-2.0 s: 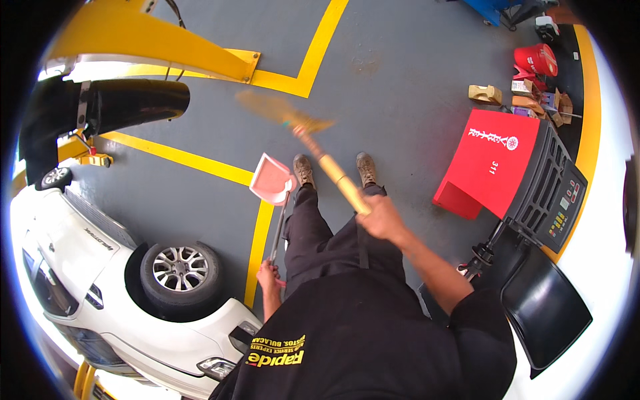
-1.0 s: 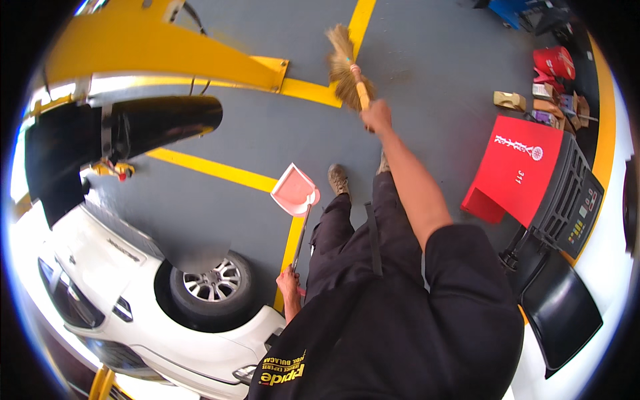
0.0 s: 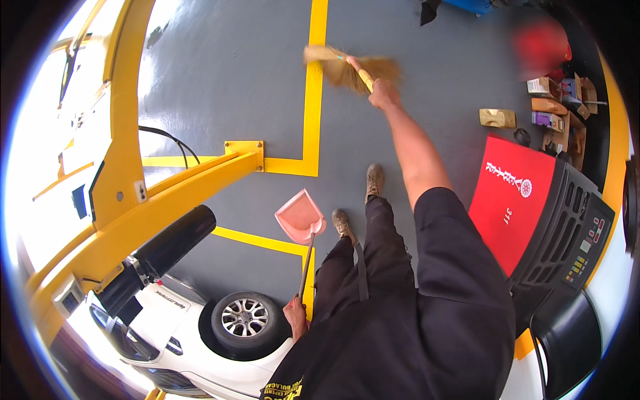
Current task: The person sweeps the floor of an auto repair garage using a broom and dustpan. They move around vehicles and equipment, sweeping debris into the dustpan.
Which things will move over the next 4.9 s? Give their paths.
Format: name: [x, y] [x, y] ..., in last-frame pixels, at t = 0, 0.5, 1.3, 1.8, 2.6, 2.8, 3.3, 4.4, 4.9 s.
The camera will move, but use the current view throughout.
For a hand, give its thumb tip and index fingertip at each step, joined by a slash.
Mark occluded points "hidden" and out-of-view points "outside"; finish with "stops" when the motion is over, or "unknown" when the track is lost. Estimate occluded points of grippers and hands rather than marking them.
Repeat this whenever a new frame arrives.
straw broom with yellow handle: [352, 64] [426, 184] [360, 45] [418, 43] [547, 116] [538, 79] [506, 49] [365, 20] outside
pink long-handled dustpan: [302, 219] [302, 151] [275, 126] [279, 108] [442, 71] [453, 57] [442, 46] [285, 55] [279, 65]
left hand: [298, 298]/[300, 294] [278, 234]/[282, 232] [233, 192]/[236, 191] [239, 161]/[237, 169] [389, 88]/[382, 93] [414, 74]/[402, 78] [413, 80]/[400, 85] [269, 118]/[272, 123] [262, 128]/[267, 132]
right hand: [375, 95]/[376, 87] [432, 291]/[440, 278] [343, 60]/[346, 62] [438, 142]/[434, 140] [540, 132]/[539, 134] [544, 124]/[541, 121] [499, 74]/[501, 76] [380, 30]/[383, 30] outside

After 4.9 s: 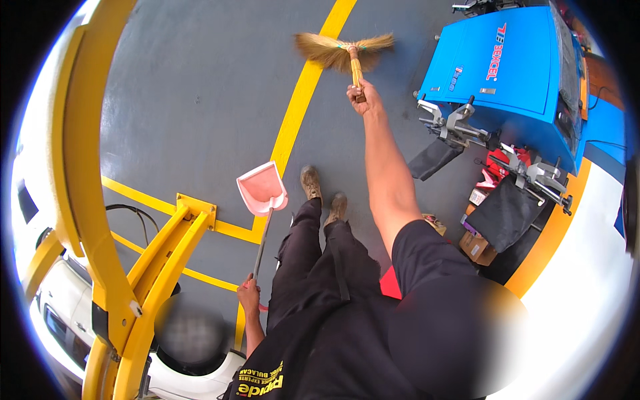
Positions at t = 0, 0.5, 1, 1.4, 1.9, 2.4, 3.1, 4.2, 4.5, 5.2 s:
straw broom with yellow handle: [353, 54] [238, 149] [234, 77] outside [380, 47] [339, 16] outside outside outside outside
pink long-handled dustpan: [263, 191] [250, 196] [263, 187] [265, 115] [244, 32] outside outside outside outside outside
left hand: [253, 281]/[253, 275] [262, 282]/[265, 277] [284, 284]/[284, 280] [250, 226]/[251, 225] [204, 113]/[204, 113] [192, 34]/[195, 39] [194, 5]/[194, 11] outside outside outside
right hand: [359, 77]/[353, 83] [262, 225]/[266, 227] [252, 97]/[254, 95] [344, 6]/[347, 6] [414, 146]/[412, 139] [341, 35]/[345, 37] outside outside outside outside

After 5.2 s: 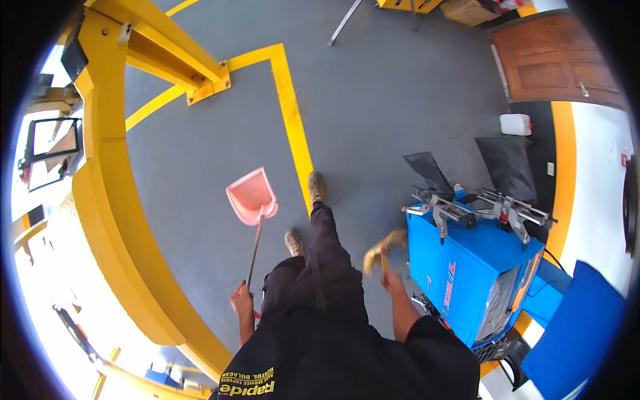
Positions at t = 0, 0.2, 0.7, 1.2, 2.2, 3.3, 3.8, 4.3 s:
straw broom with yellow handle: [384, 252] [351, 182] [306, 81] [366, 164] [332, 40] [436, 61] [447, 139] outside
pink long-handled dustpan: [253, 198] [258, 186] [252, 151] [234, 123] [231, 107] [361, 69] [381, 57] [367, 42]
left hand: [246, 283]/[245, 277] [246, 279]/[245, 274] [241, 253]/[240, 249] [222, 192]/[223, 192] [214, 173]/[216, 174] [313, 88]/[312, 96] [344, 62]/[334, 70] [345, 60]/[337, 69]
right hand: [384, 269]/[385, 272] [340, 203]/[345, 205] [324, 115]/[326, 117] [382, 216]/[381, 213] [365, 100]/[366, 98] [437, 101]/[434, 99] [429, 132]/[432, 134] [397, 26]/[397, 26]

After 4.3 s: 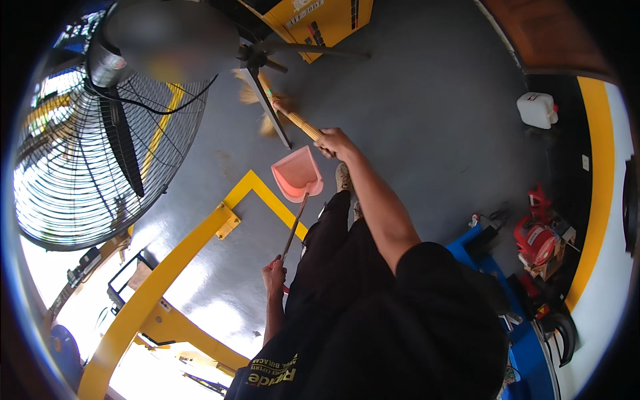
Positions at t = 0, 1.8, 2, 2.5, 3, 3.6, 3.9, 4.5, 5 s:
straw broom with yellow handle: [279, 106] [512, 78] [477, 47] [483, 17] [443, 14] [452, 9] [431, 20] [428, 76] [265, 140]
pink long-handled dustpan: [298, 176] [431, 83] [436, 72] [402, 82] [420, 63] [419, 128] [401, 145] [350, 223] [299, 251]
left hand: [280, 261]/[280, 256] [433, 158]/[428, 165] [431, 150]/[432, 160] [433, 151]/[436, 158] [483, 129]/[485, 134] [500, 177]/[495, 177] [466, 190]/[463, 191] [430, 248]/[425, 246] [366, 285]/[366, 280]
right hand: [316, 144]/[316, 142] [510, 103]/[508, 103] [469, 83]/[468, 82] [534, 59]/[526, 51] [467, 34]/[465, 34] [508, 22]/[499, 19] [453, 42]/[451, 40] [462, 93]/[464, 93] [287, 134]/[290, 134]

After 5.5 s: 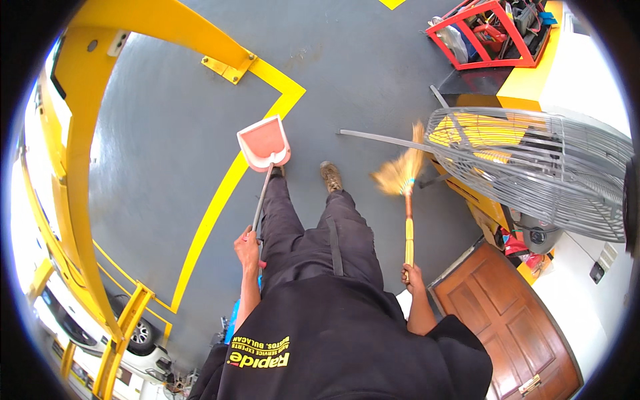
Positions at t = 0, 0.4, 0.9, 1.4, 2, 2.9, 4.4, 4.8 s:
straw broom with yellow handle: [408, 196] [353, 148] [352, 140] [362, 81] [421, 74] outside outside [433, 66]
pink long-handled dustpan: [265, 146] [257, 107] [242, 103] [266, 72] [285, 50] [260, 34] outside outside
left hand: [252, 233]/[250, 227] [208, 194]/[210, 186] [202, 174]/[205, 171] [211, 152]/[215, 147] [217, 113]/[220, 114] [193, 101]/[197, 101] [217, 31]/[218, 35] outside
right hand: [404, 259]/[404, 261] [349, 184]/[350, 187] [366, 204]/[367, 208] [353, 83]/[357, 84] [388, 93]/[392, 94] [364, 48]/[373, 44] [382, 23]/[386, 28] [410, 65]/[413, 66]

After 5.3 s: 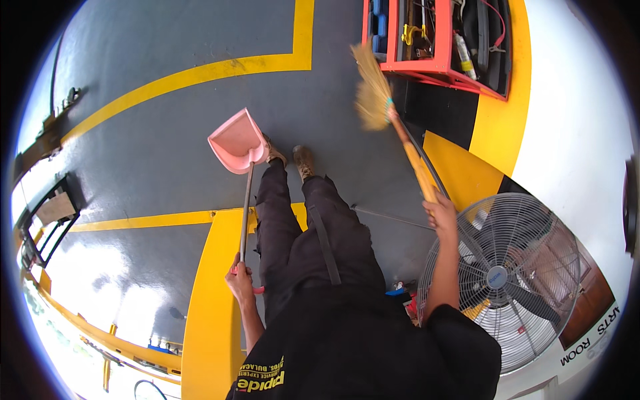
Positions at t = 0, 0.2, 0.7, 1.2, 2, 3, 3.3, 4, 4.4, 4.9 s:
straw broom with yellow handle: [394, 118] [420, 135] [330, 89] [285, 101] [193, 31] outside outside outside outside outside
pink long-handled dustpan: [239, 144] [222, 136] [211, 137] [201, 132] [186, 163] [196, 75] [177, 63] [170, 77] [182, 46] outside
left hand: [241, 262]/[239, 253] [225, 246]/[222, 238] [209, 236]/[209, 230] [212, 231]/[212, 225] [219, 244]/[220, 238] [200, 171]/[203, 171] [195, 157]/[200, 154] [175, 142]/[182, 150] [174, 106]/[177, 114] outside
right hand: [425, 203]/[429, 185] [427, 178]/[429, 175] [359, 146]/[359, 137] [303, 135]/[306, 132] [255, 64]/[257, 64] outside [383, 25]/[376, 22] outside outside outside

